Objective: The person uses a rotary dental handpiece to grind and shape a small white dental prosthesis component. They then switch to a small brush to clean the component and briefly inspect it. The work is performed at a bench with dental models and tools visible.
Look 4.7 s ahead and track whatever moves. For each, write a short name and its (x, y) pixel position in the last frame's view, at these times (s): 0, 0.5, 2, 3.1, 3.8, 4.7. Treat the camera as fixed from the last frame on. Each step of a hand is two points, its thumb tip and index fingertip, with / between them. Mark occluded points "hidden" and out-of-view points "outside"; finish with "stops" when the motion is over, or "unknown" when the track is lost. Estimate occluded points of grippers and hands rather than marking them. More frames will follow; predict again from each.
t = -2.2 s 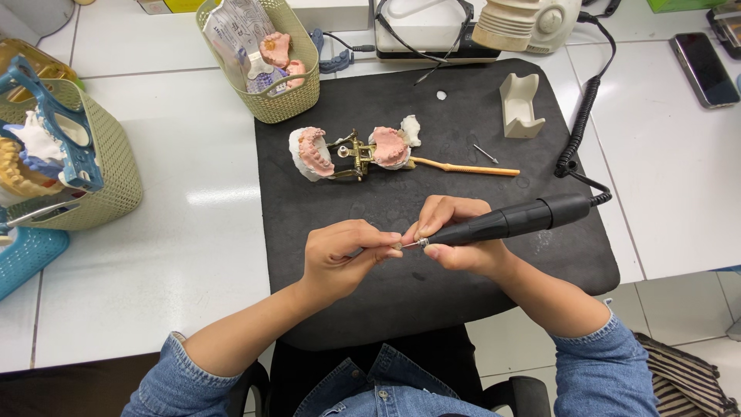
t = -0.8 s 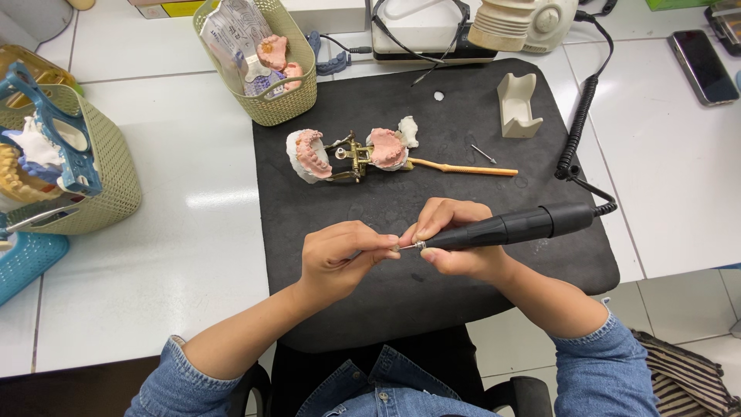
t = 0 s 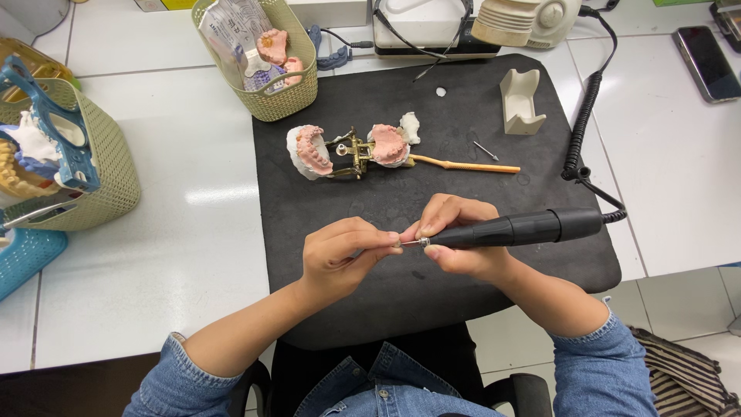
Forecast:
black rotary dental handpiece: (513, 229) (513, 235) (512, 238) (514, 240) (511, 249) (505, 247)

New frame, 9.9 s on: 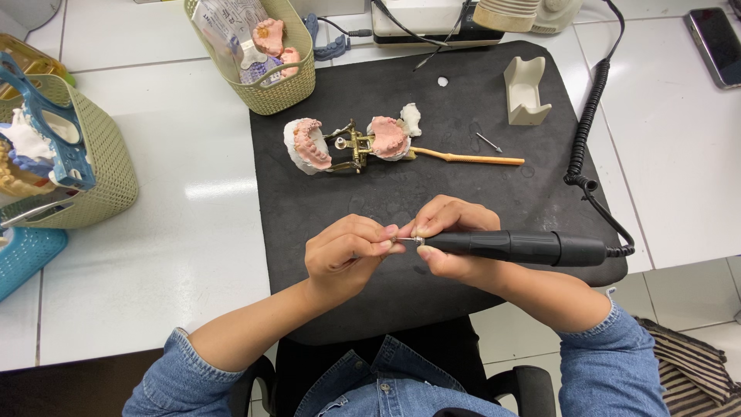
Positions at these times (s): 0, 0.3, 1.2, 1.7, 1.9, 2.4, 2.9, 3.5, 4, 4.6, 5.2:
black rotary dental handpiece: (512, 246) (511, 247) (511, 249) (512, 249) (510, 240) (524, 233) (520, 233) (515, 235) (517, 232) (519, 244) (514, 243)
small white dental crown: (393, 240) (393, 240) (392, 239) (392, 240) (392, 236) (392, 225) (393, 224) (394, 225) (396, 224) (394, 229) (393, 233)
left hand: (400, 248)/(383, 251) (398, 247)/(383, 249) (398, 249)/(384, 247) (399, 248)/(383, 248) (396, 245)/(383, 243) (384, 231)/(391, 216) (386, 230)/(393, 214) (388, 230)/(394, 212) (391, 233)/(398, 210) (389, 234)/(399, 217) (388, 234)/(394, 222)
right hand: (421, 252)/(425, 236) (421, 250)/(425, 235) (420, 251)/(423, 237) (421, 251)/(424, 238) (424, 246)/(425, 232) (439, 234)/(443, 220) (434, 232)/(438, 218) (427, 234)/(429, 222) (429, 233)/(431, 220) (431, 246)/(434, 230) (425, 247)/(427, 233)

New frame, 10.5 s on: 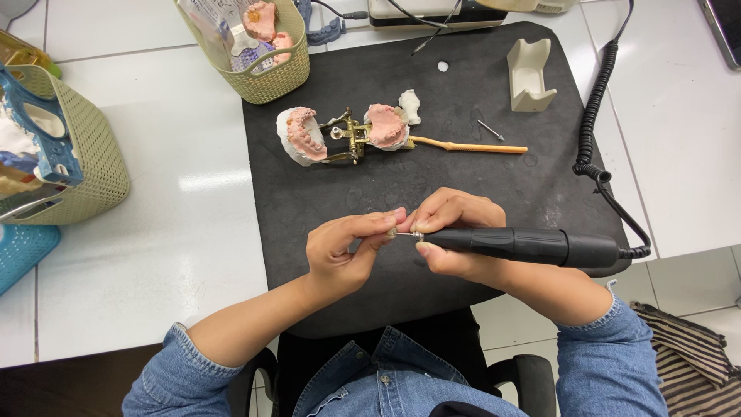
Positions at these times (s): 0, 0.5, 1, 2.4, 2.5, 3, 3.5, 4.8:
black rotary dental handpiece: (518, 244) (516, 242) (515, 241) (515, 228) (542, 216) outside outside (643, 28)
small white dental crown: (391, 232) (392, 232) (390, 230) (388, 220) (383, 207) (380, 187) (384, 200) (384, 213)
left hand: (389, 229)/(392, 220) (391, 231)/(392, 220) (389, 229)/(390, 221) (388, 223)/(389, 208) (386, 213)/(386, 195) (379, 193)/(384, 180) (383, 203)/(391, 193) (383, 219)/(390, 206)
right hand: (421, 246)/(425, 232) (421, 246)/(425, 232) (419, 245)/(424, 231) (427, 232)/(427, 218) (470, 203)/(461, 199) outside outside (592, 15)/(576, 2)

